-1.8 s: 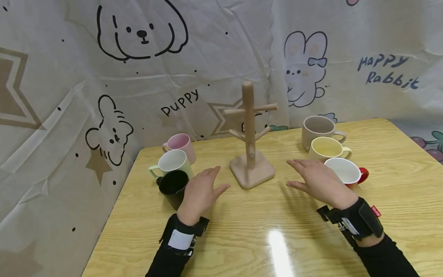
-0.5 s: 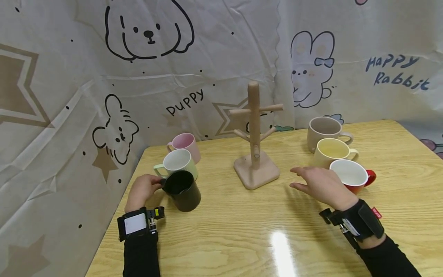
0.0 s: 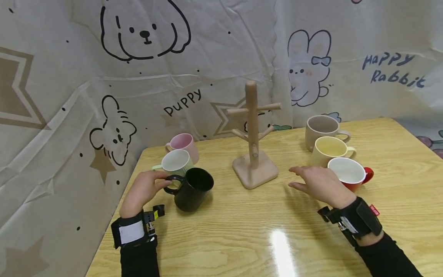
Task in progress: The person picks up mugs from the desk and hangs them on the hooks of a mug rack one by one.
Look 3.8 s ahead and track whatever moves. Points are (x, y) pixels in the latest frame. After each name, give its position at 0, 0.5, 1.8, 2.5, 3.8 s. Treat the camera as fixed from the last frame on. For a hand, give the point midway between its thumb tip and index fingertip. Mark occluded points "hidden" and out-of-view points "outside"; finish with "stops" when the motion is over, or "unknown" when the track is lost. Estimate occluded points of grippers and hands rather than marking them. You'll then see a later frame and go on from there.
black mug: (192, 189) (199, 188) (257, 190) (266, 197) (265, 192)
left hand: (169, 179) (179, 177) (230, 178) (236, 185) (234, 176)
right hand: (283, 177) (283, 176) (285, 175) (282, 167) (259, 178)

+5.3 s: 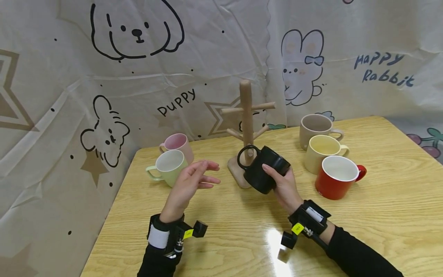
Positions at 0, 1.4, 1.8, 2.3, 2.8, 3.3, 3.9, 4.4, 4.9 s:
black mug: (264, 169) (252, 168) (252, 168) (254, 168) (254, 168) (254, 168) (254, 168) (254, 168) (244, 166)
left hand: (209, 163) (213, 165) (214, 165) (213, 165) (213, 165) (219, 179) (210, 184) stops
right hand: (262, 161) (258, 166) (259, 165) (282, 151) (287, 147) (279, 100) (237, 93) (236, 94) (241, 92)

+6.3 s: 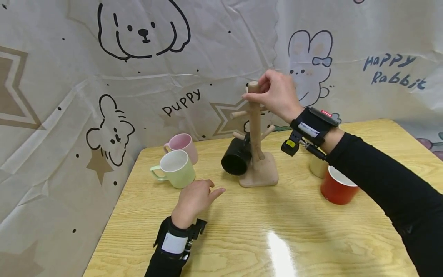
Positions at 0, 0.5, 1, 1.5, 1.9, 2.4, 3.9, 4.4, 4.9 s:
light green ribbed mug: (177, 169) (177, 169) (177, 169) (177, 169) (177, 169) (177, 169) (186, 166) (187, 168) (202, 184)
left hand: (214, 187) (216, 189) (215, 189) (215, 189) (215, 189) (207, 182) (164, 162) (166, 163) (179, 174)
right hand: (247, 94) (269, 102) (294, 147) (292, 155) (288, 178) (288, 179) (288, 183) stops

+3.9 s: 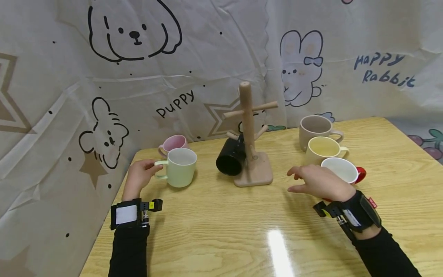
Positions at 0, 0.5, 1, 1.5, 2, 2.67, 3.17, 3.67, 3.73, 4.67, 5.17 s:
light green ribbed mug: (181, 167) (181, 169) (196, 185) (233, 191) (266, 191) (270, 197) (269, 197) (266, 192) (266, 192) (266, 193) (275, 178)
left hand: (158, 164) (160, 164) (173, 176) (206, 180) (234, 179) (237, 181) (236, 182) (234, 179) (234, 179) (233, 181) (191, 168)
right hand: (281, 182) (281, 182) (280, 183) (281, 183) (281, 182) (283, 181) (283, 175) (270, 163) (266, 166) (257, 176) (270, 170)

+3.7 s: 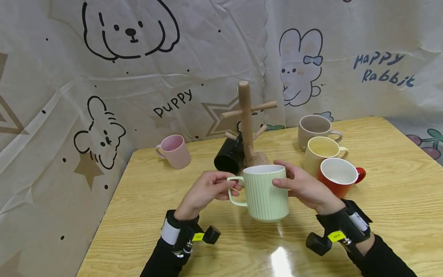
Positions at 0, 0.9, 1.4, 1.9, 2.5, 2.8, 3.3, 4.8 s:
light green ribbed mug: (265, 193) (265, 194) (274, 178) (270, 175) (268, 177) (261, 177) (256, 175) (257, 172)
left hand: (233, 180) (232, 182) (189, 169) (186, 170) stops
right hand: (265, 167) (256, 177) (269, 170) (265, 168) (265, 169) (262, 172) (260, 174) (279, 159)

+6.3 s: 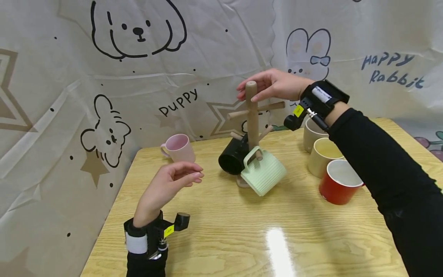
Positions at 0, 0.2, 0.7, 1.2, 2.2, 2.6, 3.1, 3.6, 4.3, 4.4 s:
black mug: (233, 156) (233, 156) (234, 152) (258, 147) (265, 148) (271, 150) stops
light green ribbed mug: (263, 172) (263, 172) (256, 175) (238, 169) (236, 163) (234, 154) stops
left hand: (196, 171) (198, 172) (204, 175) (204, 176) (206, 177) (205, 177) (207, 177) (197, 173) (194, 172) (193, 171)
right hand: (240, 98) (241, 100) (240, 98) (239, 99) (240, 96) (240, 95) (245, 97) (290, 124) (295, 151) (294, 154)

